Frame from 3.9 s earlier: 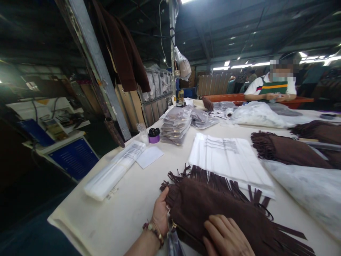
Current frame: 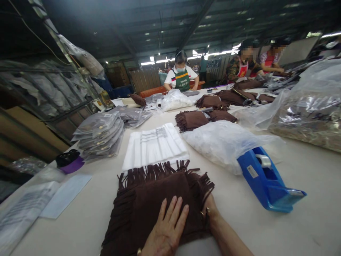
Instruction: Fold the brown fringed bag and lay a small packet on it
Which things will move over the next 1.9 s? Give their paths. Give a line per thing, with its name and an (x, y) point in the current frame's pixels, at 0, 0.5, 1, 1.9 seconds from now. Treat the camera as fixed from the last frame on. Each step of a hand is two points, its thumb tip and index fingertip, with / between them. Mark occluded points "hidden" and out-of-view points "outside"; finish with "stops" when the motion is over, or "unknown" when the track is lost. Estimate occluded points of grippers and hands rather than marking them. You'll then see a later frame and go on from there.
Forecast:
brown fringed bag: (157, 208) (147, 211) (147, 211) (149, 177)
left hand: (169, 225)/(187, 206) (178, 235)/(184, 230) (136, 236)/(142, 225) (137, 175)/(151, 174)

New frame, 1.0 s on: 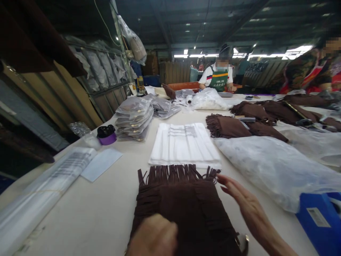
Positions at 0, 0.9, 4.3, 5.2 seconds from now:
brown fringed bag: (181, 213) (181, 184) (187, 198) (187, 198)
small translucent packet: hidden hidden outside (198, 242)
left hand: (168, 235)/(176, 227) (170, 170)/(180, 172) unknown
right hand: (225, 185)/(215, 180) (196, 166)/(187, 171) outside (223, 218)/(227, 224)

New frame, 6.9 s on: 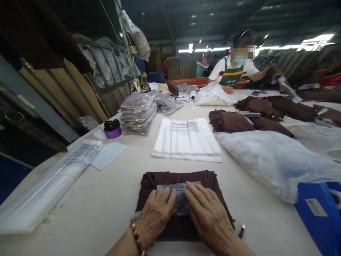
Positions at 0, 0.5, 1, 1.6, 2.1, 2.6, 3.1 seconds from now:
small translucent packet: (178, 197) (210, 178) (210, 178) hidden hidden hidden hidden
right hand: (198, 205)/(186, 191) outside/(337, 216) (281, 190)/(272, 181) (193, 149)/(192, 149) (195, 146)/(193, 148) (196, 144)/(194, 146) (193, 147)/(192, 147)

